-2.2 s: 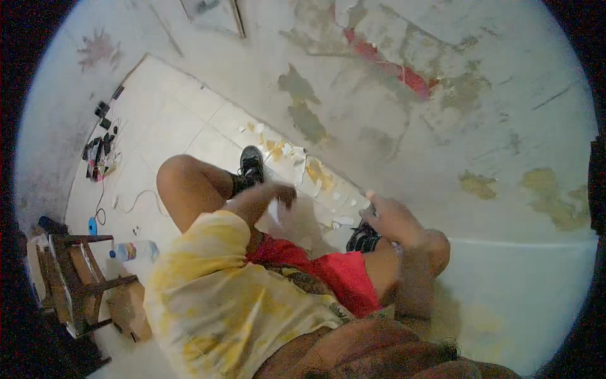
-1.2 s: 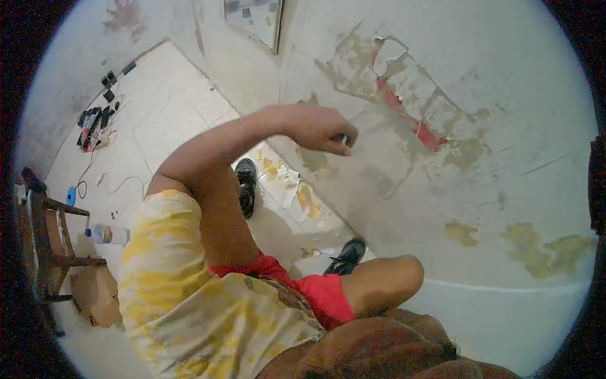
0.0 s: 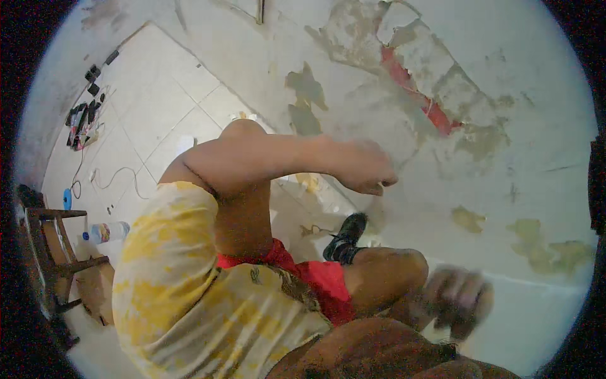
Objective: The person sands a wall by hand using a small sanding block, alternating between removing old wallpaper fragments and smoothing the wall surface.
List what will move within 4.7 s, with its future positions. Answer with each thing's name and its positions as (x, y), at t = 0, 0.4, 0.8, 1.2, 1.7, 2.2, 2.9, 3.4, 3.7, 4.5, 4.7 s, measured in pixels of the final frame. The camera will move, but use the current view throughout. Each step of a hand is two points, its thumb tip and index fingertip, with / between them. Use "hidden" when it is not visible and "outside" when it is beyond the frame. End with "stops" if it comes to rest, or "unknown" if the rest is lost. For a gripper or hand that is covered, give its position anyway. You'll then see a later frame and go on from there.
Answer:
small worn sanding block: (449, 301) (424, 206) (408, 203) (401, 207) (401, 226) (404, 210) (454, 218) (417, 207) (415, 173) (403, 158) (394, 145)
left hand: (375, 194)/(381, 182) (378, 110)/(363, 73) (345, 93)/(321, 83) (353, 95)/(320, 80) (378, 96)/(359, 48) (421, 148)/(435, 108) (415, 161)/(437, 133) (382, 226)/(387, 218) (396, 180)/(409, 164) (375, 183)/(390, 148) (365, 139)/(377, 115)
right hand: (449, 252)/(455, 248) (411, 196)/(412, 191) (392, 196)/(395, 187) (385, 201)/(388, 193) (387, 218)/(397, 217) (394, 203)/(402, 196) (450, 210)/(464, 213) (413, 193)/(425, 185) (417, 181)/(435, 173) (410, 172)/(417, 171) (421, 175)/(425, 166)

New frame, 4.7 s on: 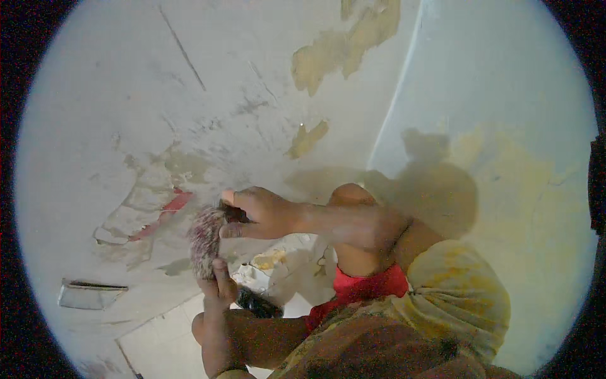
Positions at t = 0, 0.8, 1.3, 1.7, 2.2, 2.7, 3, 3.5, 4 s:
small worn sanding block: (205, 242) (160, 225) (156, 234) (133, 241) (132, 249) (133, 253) (102, 263) (107, 271) (120, 261)
left hand: (205, 259)/(188, 240) (181, 210)/(146, 213) (179, 222)/(139, 229) (158, 224)/(121, 229) (152, 234)/(116, 243) (150, 238)/(115, 250) (133, 245)/(104, 252) (141, 250)/(131, 248) (144, 241)/(122, 241)
right hand: (223, 234)/(225, 214) (302, 254)/(294, 247) (292, 144)/(308, 101) (266, 137)/(295, 88) (254, 147)/(277, 94) (250, 170)/(254, 116) (241, 222)/(218, 198) (281, 261)/(269, 250) (286, 268)/(273, 253)

